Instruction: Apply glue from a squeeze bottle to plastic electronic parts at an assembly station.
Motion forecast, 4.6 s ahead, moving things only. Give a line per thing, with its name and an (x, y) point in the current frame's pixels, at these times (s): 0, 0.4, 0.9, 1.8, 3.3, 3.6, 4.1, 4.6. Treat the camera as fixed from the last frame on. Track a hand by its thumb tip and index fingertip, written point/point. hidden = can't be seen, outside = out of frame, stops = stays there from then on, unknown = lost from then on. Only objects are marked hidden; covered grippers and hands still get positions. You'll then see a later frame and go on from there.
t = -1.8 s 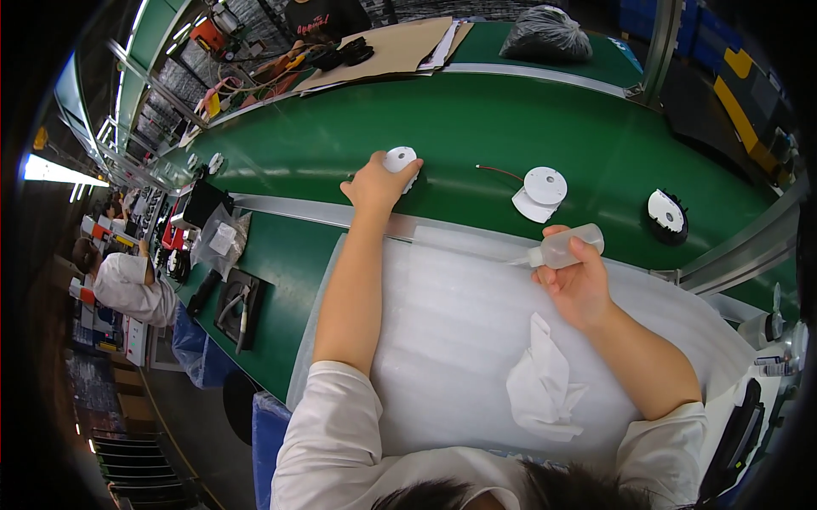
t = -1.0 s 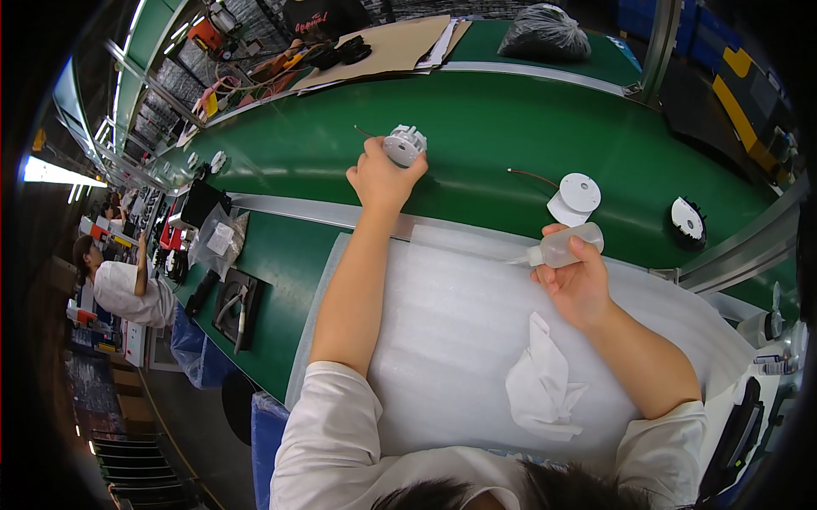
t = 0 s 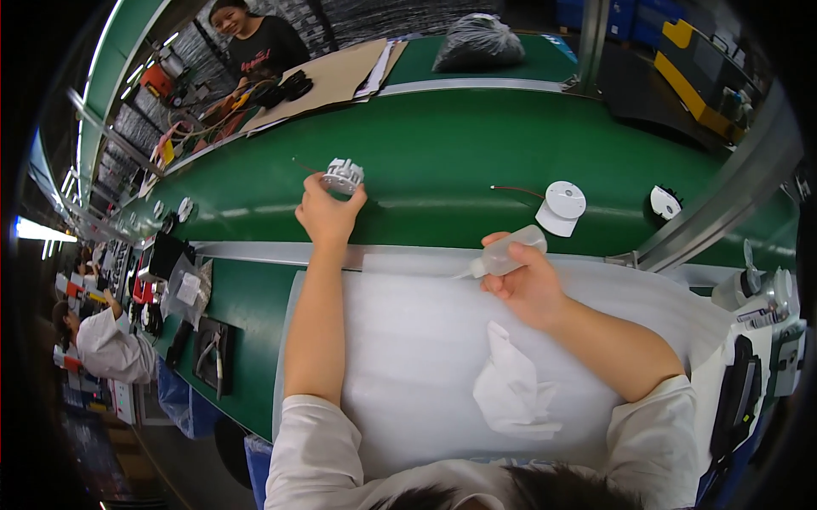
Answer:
translucent glue squeeze bottle: (509, 252) (506, 254) (509, 252) (518, 253) (532, 383) (522, 382) (525, 386) (528, 395)
white plastic wired assembly: (342, 177) (339, 179) (342, 176) (340, 165) (441, 312) (440, 313) (445, 315) (450, 319)
left hand: (359, 190)/(323, 178) (358, 189)/(320, 179) (360, 186)/(323, 177) (365, 178)/(318, 163) (433, 314)/(452, 353) (435, 318)/(452, 357) (437, 321)/(457, 357) (450, 334)/(453, 347)
right hand: (513, 246)/(486, 245) (510, 246)/(484, 247) (514, 243)/(489, 242) (533, 243)/(504, 240) (498, 410)/(519, 365) (499, 407)/(519, 370) (497, 411)/(517, 374) (504, 395)/(521, 380)

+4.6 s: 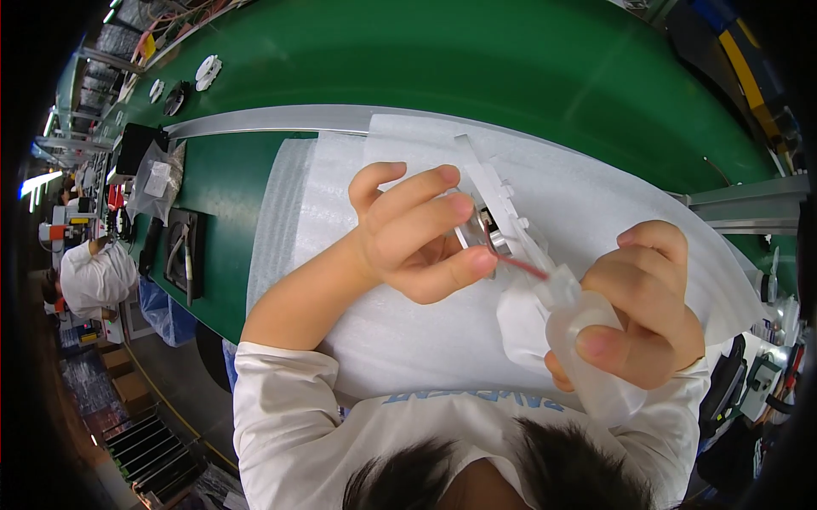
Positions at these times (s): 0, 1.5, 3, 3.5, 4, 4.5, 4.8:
translucent glue squeeze bottle: (588, 349) (585, 348) (566, 159) (554, 140) (544, 139) (554, 142) (546, 144)
white plastic wired assembly: (493, 214) (474, 204) (428, 65) (583, 53) stops
left hand: (480, 233)/(495, 258) (491, 262)/(442, 160) (456, 75)/(387, 38) unknown
right hand: (547, 336)/(597, 334) (553, 358)/(603, 367) (578, 149)/(544, 142) (565, 126)/(533, 125) (554, 130)/(523, 128) (560, 132)/(529, 130) (560, 137)/(528, 133)

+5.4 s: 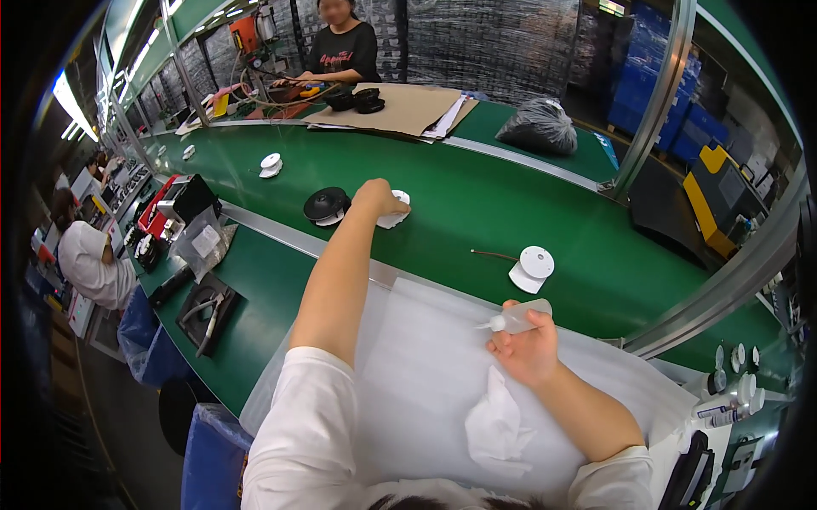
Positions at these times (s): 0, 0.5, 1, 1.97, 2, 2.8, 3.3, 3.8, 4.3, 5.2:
translucent glue squeeze bottle: (522, 316) (523, 317) (586, 411) (564, 409) (564, 410) (557, 421) (555, 422) (554, 423) (548, 417) (542, 418)
white plastic wired assembly: (394, 208) (421, 202) (487, 309) (493, 337) (493, 338) (489, 329) (489, 326) (482, 319) (478, 320) (473, 316)
left hand: (405, 215)/(385, 203) (421, 221)/(400, 195) (461, 332)/(464, 342) (473, 346)/(483, 378) (472, 346)/(483, 378) (467, 348)/(482, 367) (474, 350)/(480, 325) (478, 358)/(463, 290) (480, 372)/(459, 287) (467, 340)/(464, 289)
right hand: (532, 314)/(509, 309) (532, 314)/(510, 309) (548, 443)/(593, 402) (530, 428)/(567, 398) (530, 431)/(569, 399) (527, 430)/(561, 412) (522, 446)/(561, 414) (523, 438)/(562, 419) (525, 419)/(548, 413) (526, 418)/(543, 417)

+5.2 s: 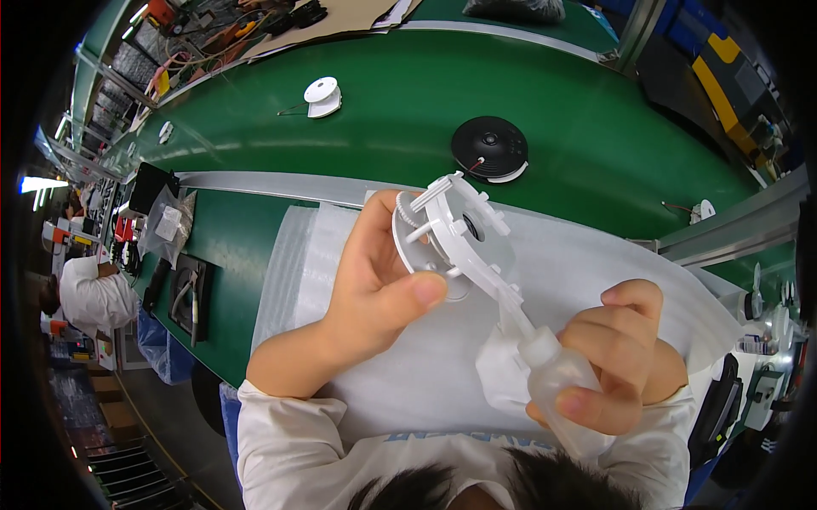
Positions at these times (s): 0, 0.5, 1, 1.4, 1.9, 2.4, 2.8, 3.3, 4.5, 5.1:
translucent glue squeeze bottle: (564, 388) (567, 390) (535, 241) (524, 218) (522, 224) (617, 300) (585, 365) (582, 362) (544, 401) (545, 393)
white plastic wired assembly: (453, 237) (448, 225) (432, 150) (682, 209) stops
white plastic wired assembly: (323, 97) (323, 97) (323, 97) (323, 97) (395, 93) (404, 196) (468, 259) (472, 267) (460, 247) (457, 256)
left hand: (442, 281)/(438, 196) (416, 252)/(451, 187) (452, 163)/(413, 133) (471, 124)/(426, 111) (406, 90)/(374, 92) (413, 225)/(355, 171) (449, 283)/(468, 305) (450, 282)/(470, 321) (464, 305)/(427, 223) (470, 332)/(431, 218)
right hand: (545, 378)/(565, 400) (542, 376)/(565, 395) (546, 257)/(510, 229) (528, 221)/(497, 216) (518, 232)/(491, 220) (589, 343)/(595, 253) (528, 402)/(591, 347) (524, 381)/(573, 334) (533, 383)/(548, 417) (533, 375)/(548, 406)

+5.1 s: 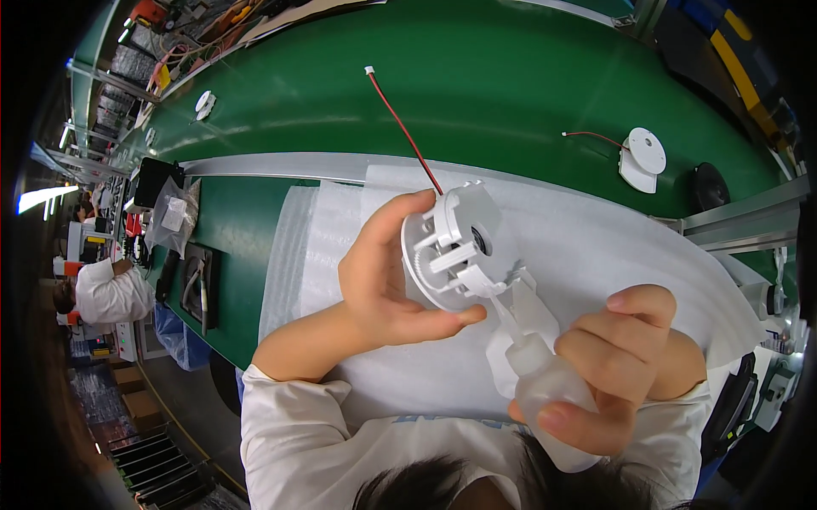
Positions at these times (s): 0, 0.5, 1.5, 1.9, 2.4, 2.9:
translucent glue squeeze bottle: (554, 400) (557, 396) (540, 200) (542, 192) (544, 192) (549, 192)
white plastic wired assembly: (453, 245) (431, 233) (426, 82) (435, 117) stops
left hand: (478, 321)/(431, 196) (414, 310)/(405, 183) (445, 101)/(399, 79) (411, 210)/(392, 204) (415, 204)/(401, 200) (417, 202)/(406, 200)
right hand: (543, 376)/(554, 421) (517, 394)/(555, 403) (543, 191)/(509, 194) (556, 170)/(515, 183) (567, 170)/(525, 184) (572, 173)/(529, 188)

